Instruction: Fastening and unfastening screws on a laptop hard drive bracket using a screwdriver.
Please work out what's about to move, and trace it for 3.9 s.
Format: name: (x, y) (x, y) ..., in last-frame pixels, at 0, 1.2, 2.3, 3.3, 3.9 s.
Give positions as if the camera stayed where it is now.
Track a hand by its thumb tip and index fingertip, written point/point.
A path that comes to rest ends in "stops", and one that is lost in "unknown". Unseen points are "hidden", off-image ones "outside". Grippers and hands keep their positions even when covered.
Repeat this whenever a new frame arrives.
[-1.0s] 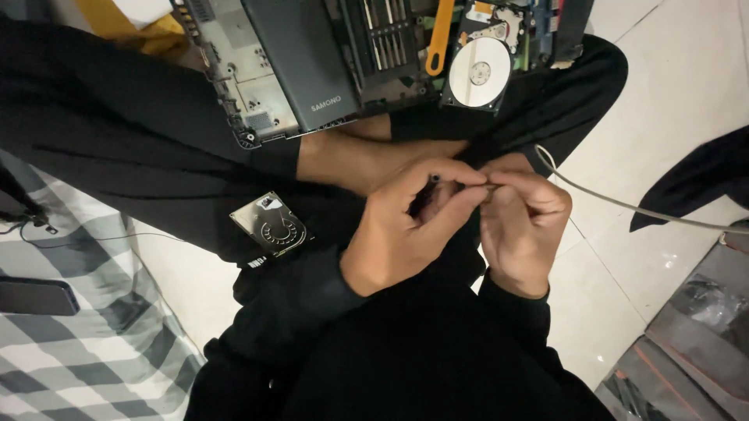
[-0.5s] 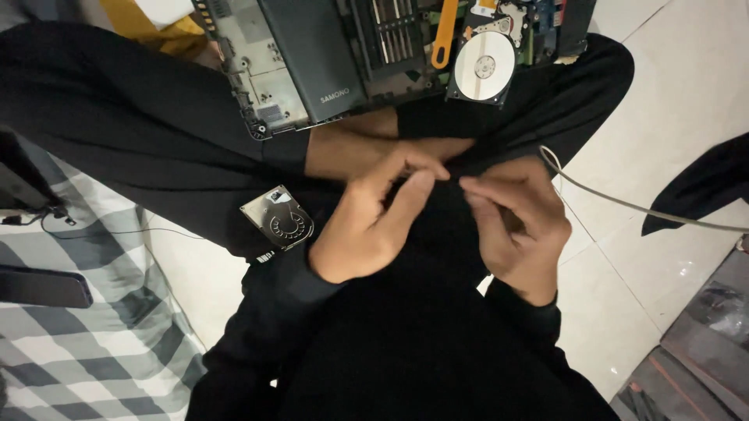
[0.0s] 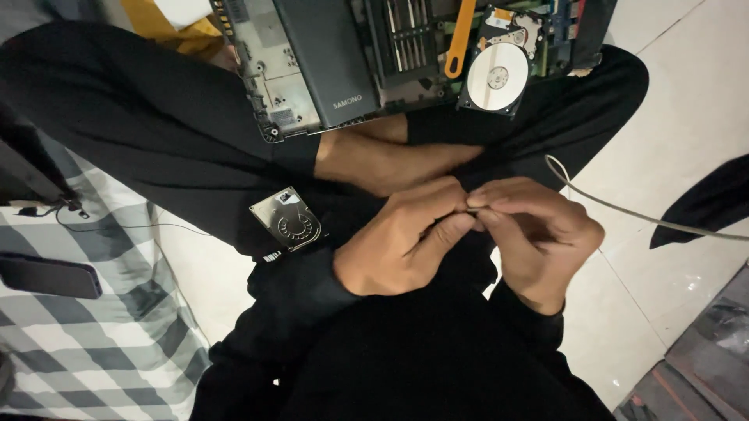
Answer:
open hard drive with exposed platter: (501, 63) (501, 63) (366, 186) (310, 212) (303, 221)
black precision screwdriver: hidden hidden (469, 215) (394, 266) (398, 268)
left hand: (468, 219)/(461, 231) (483, 152)/(491, 113) (329, 207)/(422, 102) (337, 247)/(338, 120) (325, 261)/(328, 124)
right hand: (479, 206)/(489, 207) (494, 163)/(485, 159) (470, 238)/(455, 248) (431, 282)/(418, 281) (436, 284)/(424, 283)

